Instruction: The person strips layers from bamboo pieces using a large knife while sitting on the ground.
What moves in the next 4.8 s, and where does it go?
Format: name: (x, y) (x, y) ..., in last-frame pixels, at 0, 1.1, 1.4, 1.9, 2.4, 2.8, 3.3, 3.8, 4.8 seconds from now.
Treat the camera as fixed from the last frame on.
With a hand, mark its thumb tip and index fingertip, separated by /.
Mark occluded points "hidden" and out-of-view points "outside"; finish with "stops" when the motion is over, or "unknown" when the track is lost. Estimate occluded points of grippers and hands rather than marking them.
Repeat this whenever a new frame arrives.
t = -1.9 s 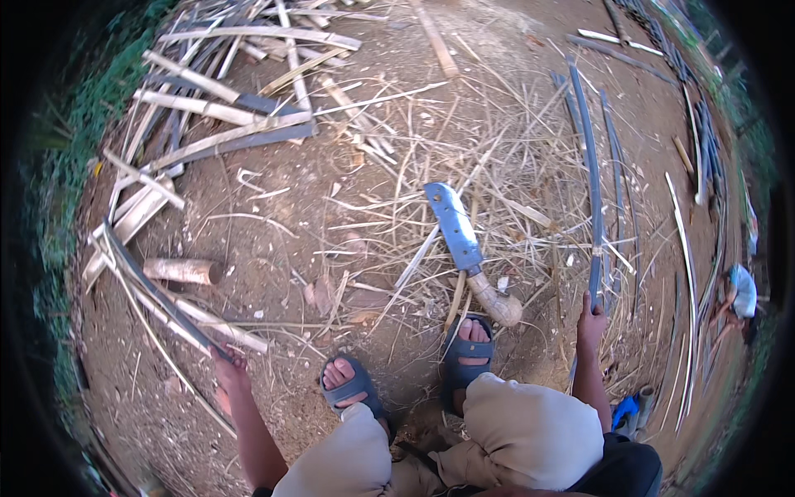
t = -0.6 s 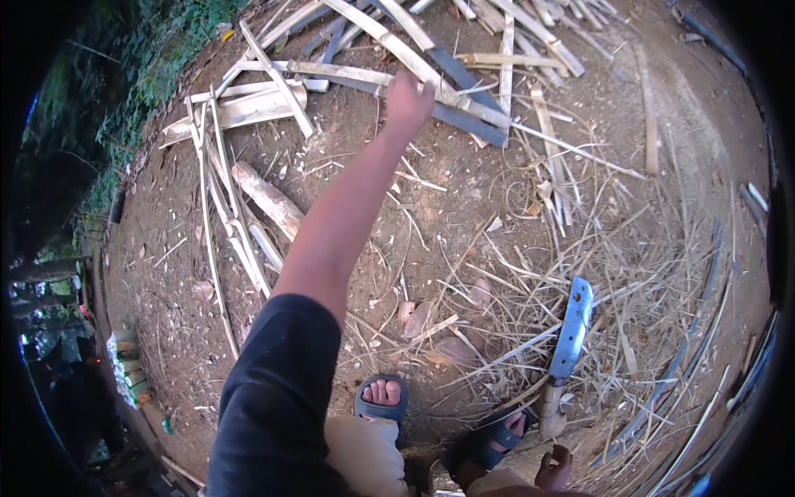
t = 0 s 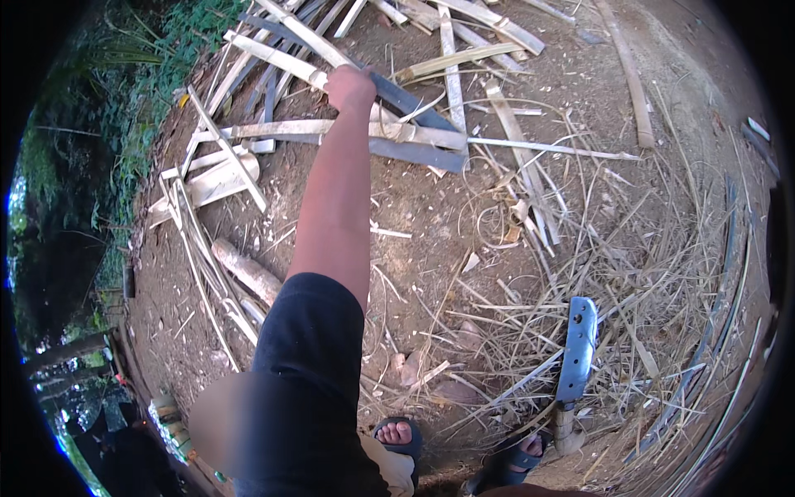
large knife with wooden handle: (574, 370) (574, 370) (574, 370) (574, 370) (573, 370) (585, 364) (495, 441) (529, 381) (503, 393)
wide bamboo slat, dark on one side: (311, 37) (124, 458) outside outside (525, 485) (533, 485) (536, 469) (523, 450) (507, 391)
left hand: (374, 71)/(346, 78) (248, 336)/(269, 324) (388, 460)/(402, 453) (417, 469)/(427, 459) (440, 452)/(432, 467) (432, 446)/(428, 459) (436, 447)/(421, 450) (424, 454)/(414, 448) (364, 455)/(356, 451)
right hand: (527, 443)/(541, 438) (491, 369)/(493, 342) (355, 366)/(356, 358) (441, 438)/(449, 421) (551, 426)/(572, 413) (570, 413)/(587, 398) (528, 474)/(543, 462) (558, 432)/(565, 425) (560, 405)/(562, 400)

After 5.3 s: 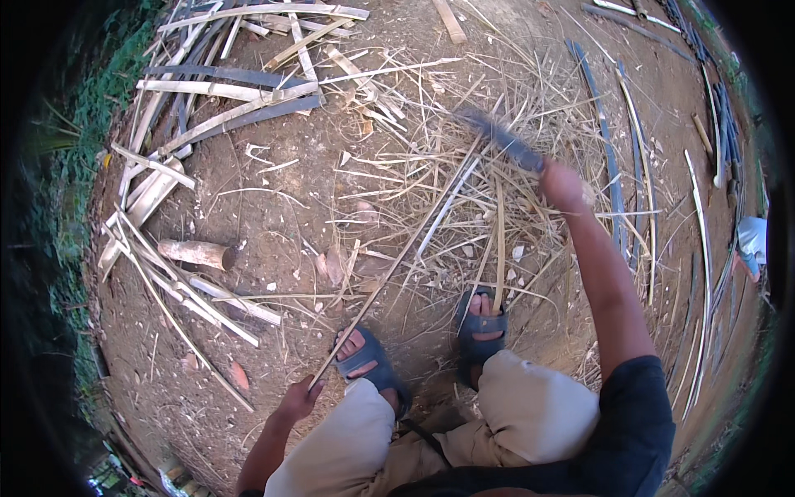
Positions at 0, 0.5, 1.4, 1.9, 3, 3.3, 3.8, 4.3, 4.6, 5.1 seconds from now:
large knife with wooden handle: (512, 145) (554, 165) (418, 313) (406, 310) (417, 214) (433, 197) (435, 228) (418, 251) (486, 145) (436, 229)
wide bamboo slat, dark on one side: (412, 242) (414, 236) (426, 207) (424, 212) (417, 232) (420, 225) (419, 224) (421, 222) (426, 224) (415, 224)
left hand: (322, 382)/(317, 385) (329, 372)/(333, 402) (371, 321)/(388, 345) (371, 327)/(387, 366) (389, 345)/(391, 367) (392, 340)/(393, 360) (375, 342)/(388, 361) (373, 357)/(387, 377) (373, 350)/(386, 371) (360, 341)/(375, 363)
right hand: (545, 175)/(546, 169) (554, 204)/(566, 198) (475, 319)/(477, 296) (460, 314)/(464, 295) (467, 259)/(474, 248) (477, 235)/(486, 226) (491, 251)/(496, 241) (476, 266)/(483, 256) (515, 179)/(519, 179) (488, 237)/(492, 223)

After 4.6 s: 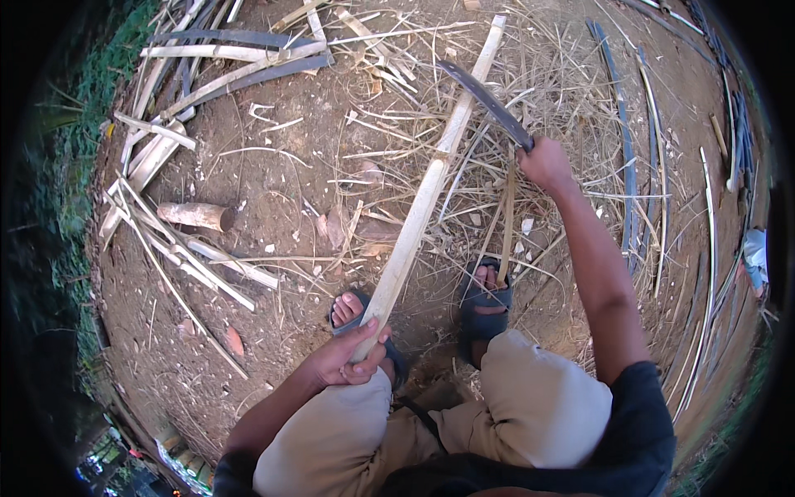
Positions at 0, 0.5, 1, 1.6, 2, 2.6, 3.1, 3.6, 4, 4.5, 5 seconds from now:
large knife with wooden handle: (497, 112) (442, 194) (444, 186) (449, 166) (418, 204) (397, 246) (392, 272) (375, 305) (409, 244) (488, 112) (481, 119)
wide bamboo slat, dark on one side: (431, 186) (419, 187) (415, 198) (395, 199) (393, 202) (396, 210) (397, 208) (404, 206) (404, 203) (409, 211) (391, 226)
left hand: (369, 318)/(381, 342) (355, 308)/(371, 332) (359, 321)/(371, 346) (315, 346)/(328, 367) (333, 346)/(335, 359) (340, 338)/(340, 361) (342, 342)/(353, 346) (354, 336)/(358, 346) (355, 340)/(364, 343) (347, 356)/(353, 373) (313, 378)/(317, 393)
right hand: (526, 149)/(530, 150) (495, 207)/(500, 193) (492, 221)/(499, 212) (493, 186)/(497, 181) (464, 222)/(473, 209) (452, 248)/(457, 237) (446, 267)/(445, 254) (436, 284)/(433, 273) (467, 250)/(470, 237) (513, 153)/(521, 156) (508, 148)/(515, 149)

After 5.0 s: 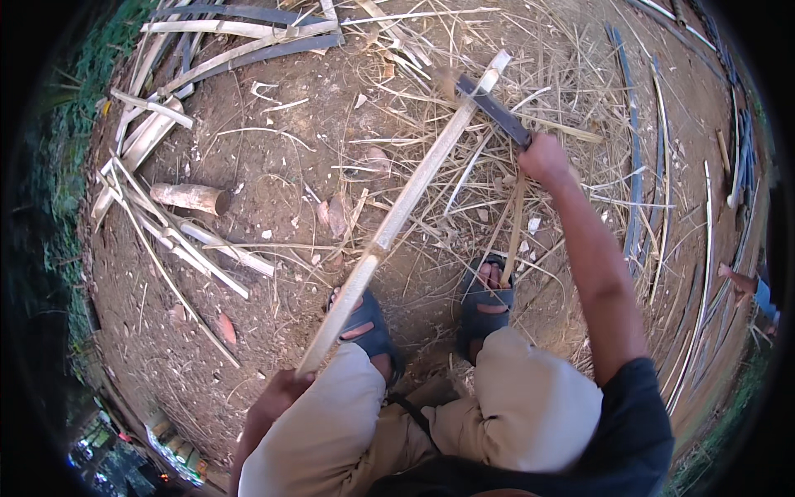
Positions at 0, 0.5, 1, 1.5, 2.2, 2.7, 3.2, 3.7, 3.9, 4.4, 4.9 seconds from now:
large knife with wooden handle: (497, 114) (424, 196) (427, 190) (459, 161) (477, 136) (429, 198) (487, 127) (423, 209) (491, 130) (486, 139) (442, 213)
wide bamboo slat, dark on one side: (397, 217) (398, 217) (393, 219) (392, 241) (394, 240) (389, 241) (393, 245) (377, 248) (384, 246) (381, 250) (375, 258)
left hand: (310, 372)/(314, 387) (332, 358)/(316, 357) (375, 279)/(359, 281) (342, 310)/(346, 345) (343, 323)/(350, 357) (336, 325)/(343, 357) (339, 323)/(351, 352) (332, 312)/(326, 327) (332, 306)/(325, 318) (326, 317)/(322, 327) (318, 326)/(315, 341)
right hand: (522, 147)/(529, 148) (464, 225)/(474, 214) (467, 222)/(477, 211) (496, 204)/(501, 198) (509, 178)/(512, 175) (484, 209)/(489, 198) (500, 169)/(509, 178) (476, 217)/(478, 208) (519, 169)/(530, 173) (519, 183)/(522, 181) (497, 218)/(499, 205)

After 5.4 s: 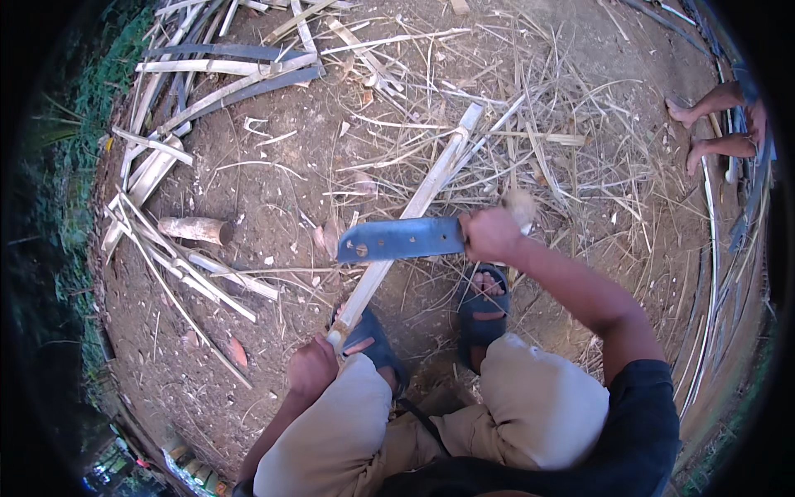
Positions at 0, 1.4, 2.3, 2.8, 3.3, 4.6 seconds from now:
large knife with wooden handle: (419, 237) (476, 180) (472, 185) (470, 180) (508, 140) (511, 163)
wide bamboo slat, dark on one side: (374, 273) (368, 277) (369, 284) (368, 282) (368, 281) (306, 148)
left hand: (320, 335)/(321, 353) (308, 340)/(308, 355) (307, 338)/(308, 356) (308, 340)/(310, 356) (303, 338)/(305, 358) (225, 293)/(263, 318)
right hand: (477, 226)/(484, 218) (524, 204)/(529, 201) (514, 208)/(520, 205) (516, 202)/(522, 199) (525, 176)/(534, 177) outside/(319, 24)

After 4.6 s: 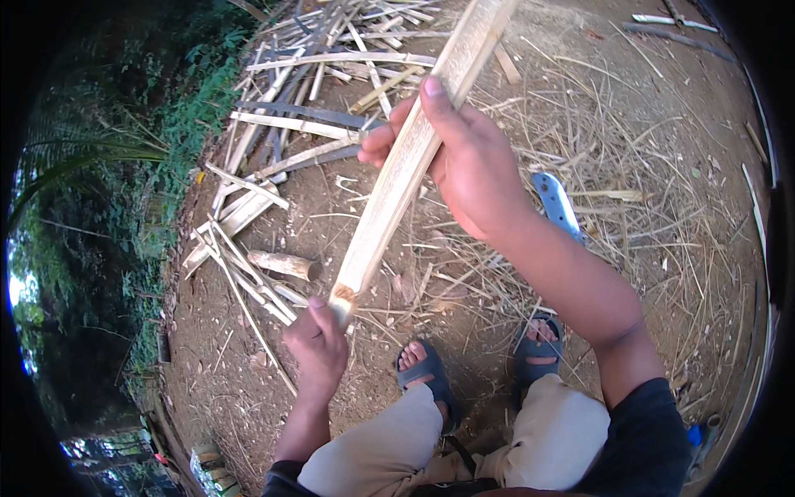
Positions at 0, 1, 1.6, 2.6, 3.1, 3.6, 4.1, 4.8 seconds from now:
large knife with wooden handle: (560, 214) (560, 214) (560, 214) (560, 214) (560, 214) (568, 228) (568, 221) (423, 284)
wide bamboo slat, dark on one side: (391, 199) (446, 239) (425, 268) (461, 263) (472, 267) (465, 264) (461, 279) (491, 199)
left hand: (316, 298)/(341, 328) (342, 314)/(331, 299) (407, 285)/(409, 290) (415, 320)/(423, 348) (418, 338)/(428, 362) (413, 323)/(425, 353) (414, 347)/(431, 352) (441, 304)/(449, 311)
right hand: (444, 75)/(398, 121) (453, 237)/(450, 230) (440, 273)/(460, 262) (487, 236)/(476, 230) (510, 220)/(500, 193) (579, 276)/(591, 251) (568, 280)/(577, 276) (492, 340)/(502, 299)

